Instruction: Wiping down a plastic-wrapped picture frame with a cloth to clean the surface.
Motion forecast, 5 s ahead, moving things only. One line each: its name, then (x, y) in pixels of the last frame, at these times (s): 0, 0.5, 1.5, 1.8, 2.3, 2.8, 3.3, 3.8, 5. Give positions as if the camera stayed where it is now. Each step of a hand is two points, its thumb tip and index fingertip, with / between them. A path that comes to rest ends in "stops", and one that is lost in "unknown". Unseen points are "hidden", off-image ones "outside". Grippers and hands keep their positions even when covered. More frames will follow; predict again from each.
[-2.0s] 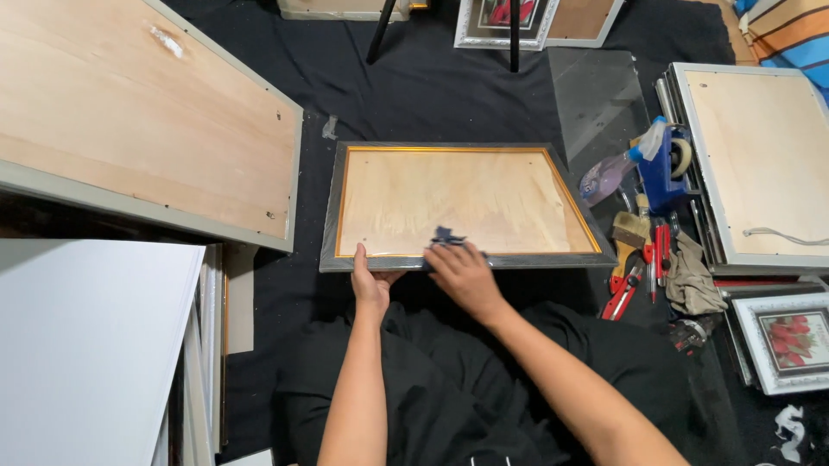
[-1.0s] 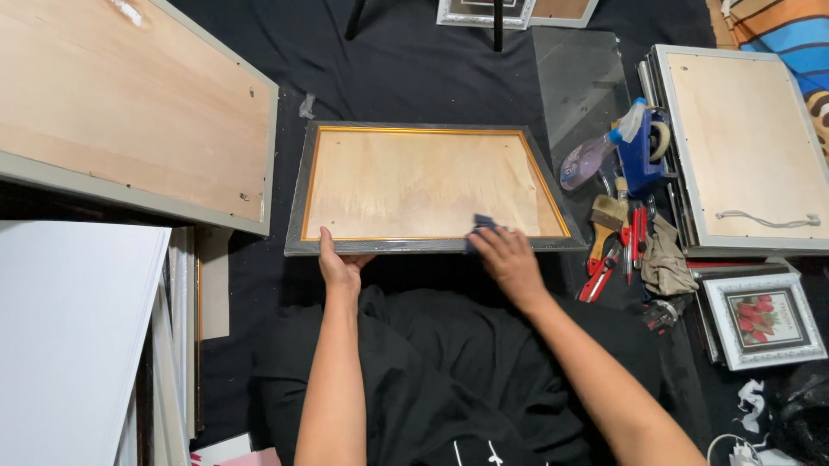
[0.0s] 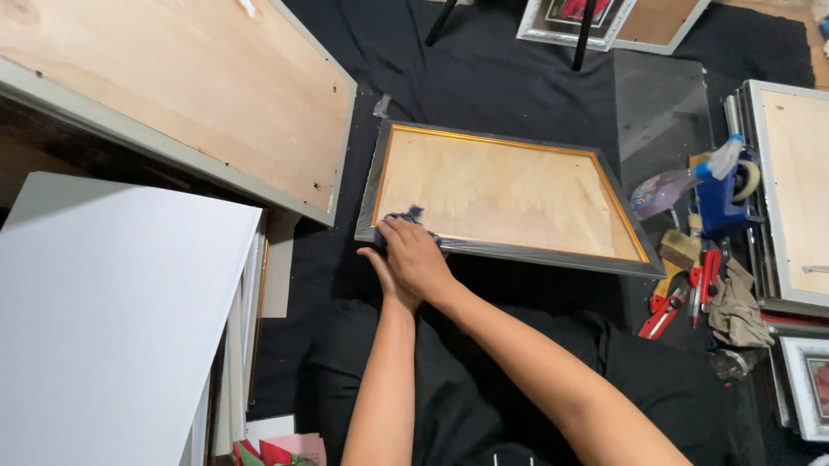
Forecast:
dark blue cloth: (403, 224) (426, 225) (547, 252) (425, 231) (443, 235) (619, 263) (619, 270) (606, 277) (611, 265)
left hand: (360, 243)/(413, 231) (362, 249)/(409, 238) (399, 230)/(411, 240) (365, 238)/(407, 228) (396, 227)/(421, 238) (391, 229)/(402, 241) (491, 244)/(474, 244) (500, 258)/(483, 249) (446, 213)/(446, 217)
right hand: (389, 245)/(378, 221) (414, 255)/(407, 231) (528, 268)/(529, 248) (413, 249)/(409, 228) (441, 255)/(431, 238) (613, 287)/(614, 259) (609, 280)/(609, 269) (599, 289)/(598, 277) (600, 246)/(599, 242)

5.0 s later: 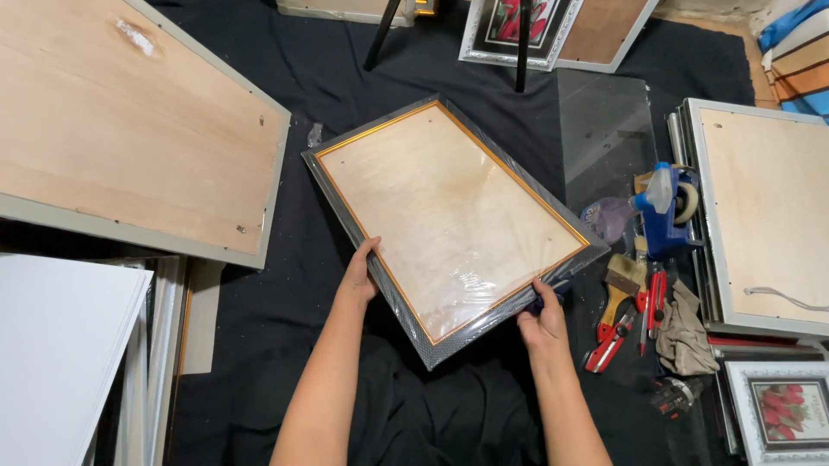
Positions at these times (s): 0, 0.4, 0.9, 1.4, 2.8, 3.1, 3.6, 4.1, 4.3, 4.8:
plastic-wrapped dark picture frame with gold trim: (444, 217) (440, 217) (431, 221) (427, 213) (418, 218) (422, 217) (425, 216) (422, 205) (424, 216) (418, 216)
dark blue cloth: (545, 296) (531, 296) (594, 279) (403, 302) (546, 252) (443, 294) (556, 251) (403, 300) (428, 301) (515, 260)
left hand: (381, 244)/(385, 246) (382, 276)/(409, 278) (374, 286)/(409, 279) (367, 293)/(410, 286) (353, 290)/(388, 276) (358, 288)/(395, 278) (355, 290)/(392, 276) (362, 297)/(402, 291) (357, 288)/(392, 274) (350, 286)/(383, 270)
right hand: (534, 277)/(534, 272) (525, 275)/(524, 272) (562, 272)/(627, 257) (391, 335)/(380, 315) (546, 258)/(547, 242) (404, 329)/(407, 306) (552, 264)/(545, 250) (394, 328)/(390, 308) (412, 334)/(408, 312) (496, 279)/(490, 265)

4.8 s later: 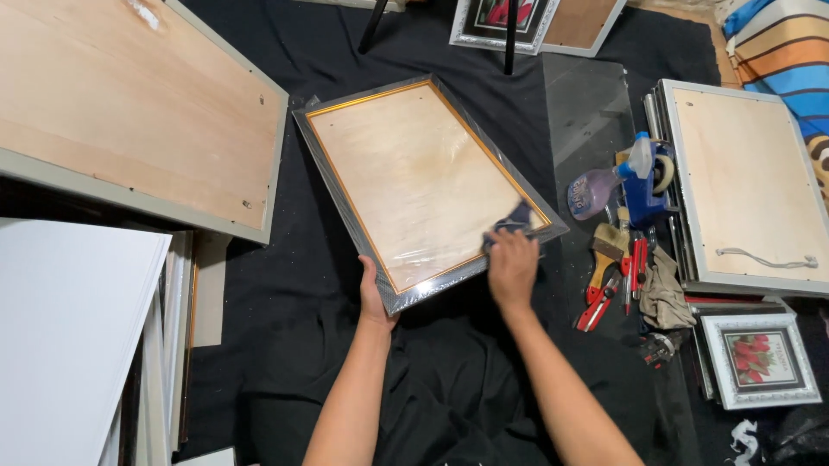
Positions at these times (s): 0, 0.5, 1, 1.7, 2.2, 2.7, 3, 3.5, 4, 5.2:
plastic-wrapped dark picture frame with gold trim: (424, 184) (423, 184) (430, 183) (437, 217) (482, 191) (477, 176) (471, 179) (449, 181) (444, 180) (430, 183)
dark blue cloth: (513, 227) (440, 264) (574, 212) (561, 237) (551, 257) (504, 238) (478, 244) (421, 276) (490, 242) (366, 248)
left hand: (361, 251)/(390, 237) (357, 251)/(391, 238) (353, 249)/(387, 237) (320, 261)/(365, 259) (322, 249)/(370, 234) (400, 267)/(418, 254) (395, 263)/(411, 254) (351, 248)/(361, 238) (340, 250)/(354, 237) (321, 255)/(347, 244)
right hand: (496, 245)/(489, 233) (440, 295)/(427, 281) (578, 199)/(571, 197) (535, 245)/(509, 251) (536, 240)/(528, 229) (480, 225)/(484, 214) (451, 230)/(457, 222) (425, 234)/(422, 239) (492, 211)/(491, 216) (354, 271)/(348, 251)

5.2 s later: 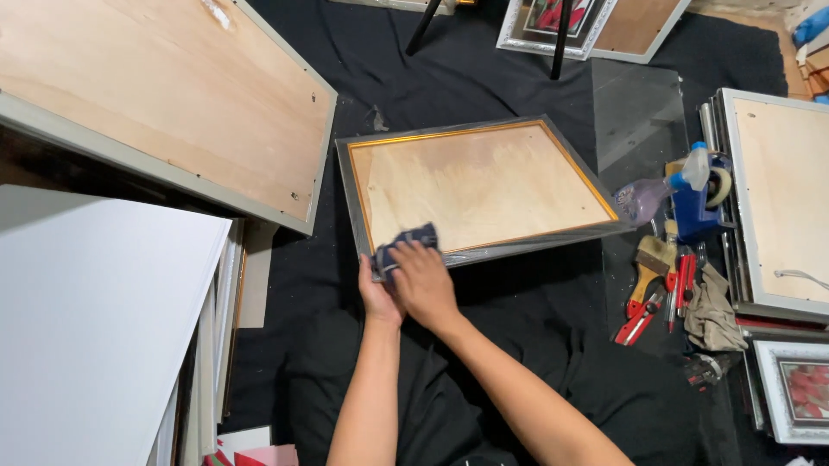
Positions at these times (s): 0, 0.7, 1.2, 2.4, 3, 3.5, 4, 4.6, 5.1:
plastic-wrapped dark picture frame with gold trim: (474, 186) (479, 191) (477, 185) (472, 189) (478, 190) (470, 190) (495, 197) (461, 194) (466, 208)
dark blue cloth: (407, 247) (589, 221) (391, 240) (588, 219) (406, 240) (594, 227) (632, 258) (551, 287) (608, 297)
left hand: (363, 252)/(387, 242) (353, 252)/(386, 242) (354, 254)/(386, 242) (356, 249)/(383, 243) (353, 248)/(381, 243) (354, 245)/(381, 241) (370, 219)/(380, 217) (483, 244)/(472, 231) (468, 252)/(451, 233)
right hand: (394, 270)/(389, 250) (583, 227)/(586, 219) (382, 282)/(371, 257) (560, 252)/(567, 219) (408, 273)/(384, 263) (595, 245)/(585, 217) (629, 277)/(618, 257) (554, 296)/(541, 278) (637, 282)/(616, 287)

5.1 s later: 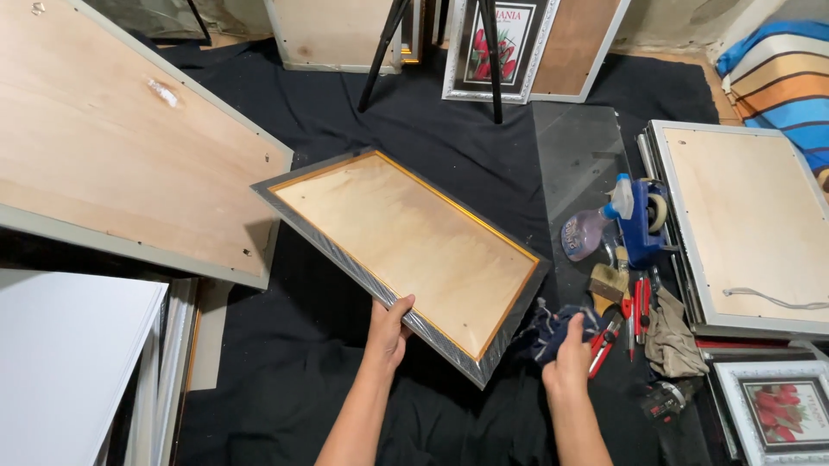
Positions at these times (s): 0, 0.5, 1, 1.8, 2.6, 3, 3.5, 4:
plastic-wrapped dark picture frame with gold trim: (407, 254) (443, 233) (427, 228) (419, 225) (416, 223) (418, 229) stops
dark blue cloth: (560, 331) (515, 322) (477, 317) (410, 319) (412, 317) (481, 291) (440, 319) (500, 285)
left hand: (410, 297)/(396, 279) (399, 255)/(395, 249) (380, 292)/(391, 291) (364, 296)/(388, 296) (357, 301)/(380, 302) (349, 298)/(376, 293) stops
right hand: (583, 315)/(567, 320) (520, 288)/(508, 282) (481, 284)/(471, 280) (362, 343)/(359, 316) (396, 328)/(395, 306) (459, 314)/(456, 293) (395, 338)/(396, 313) (483, 304)/(479, 286)

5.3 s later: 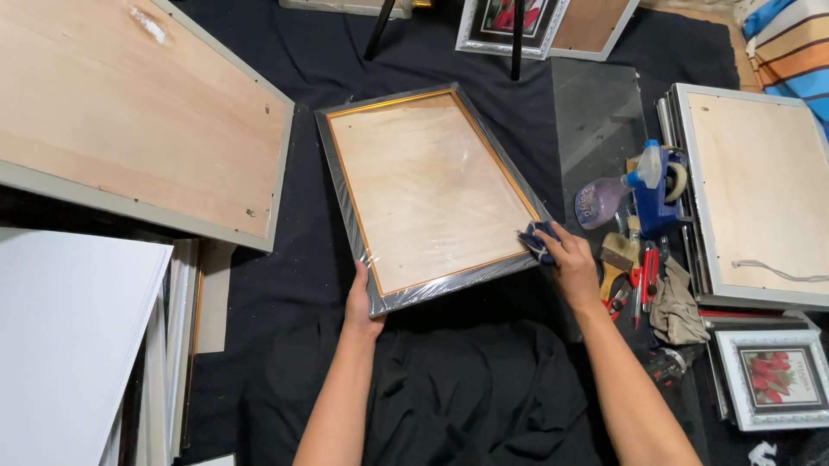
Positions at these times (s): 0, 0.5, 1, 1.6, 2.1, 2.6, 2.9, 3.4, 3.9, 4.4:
plastic-wrapped dark picture frame with gold trim: (431, 193) (432, 203) (415, 210) (450, 202) (461, 201) (439, 200) (436, 203) stops
dark blue cloth: (539, 241) (575, 289) (551, 268) (526, 246) (487, 259) (473, 290) (483, 234) (445, 248) (412, 255) (574, 203)
left hand: (362, 253)/(387, 249) (340, 270)/(352, 268) (321, 279)/(332, 273) (313, 269)/(335, 260) (420, 267)/(420, 254) (338, 260)/(367, 255) (336, 267)/(371, 264) (316, 272)/(366, 259) stops
right hand: (544, 254)/(538, 233) (566, 288)/(574, 286) (499, 220)/(486, 226) (498, 238)/(487, 235) (456, 237)/(460, 232) (487, 257)/(476, 267) (462, 246)/(463, 230) (435, 264)/(429, 249) (391, 286)/(385, 263) (568, 207)/(571, 197)

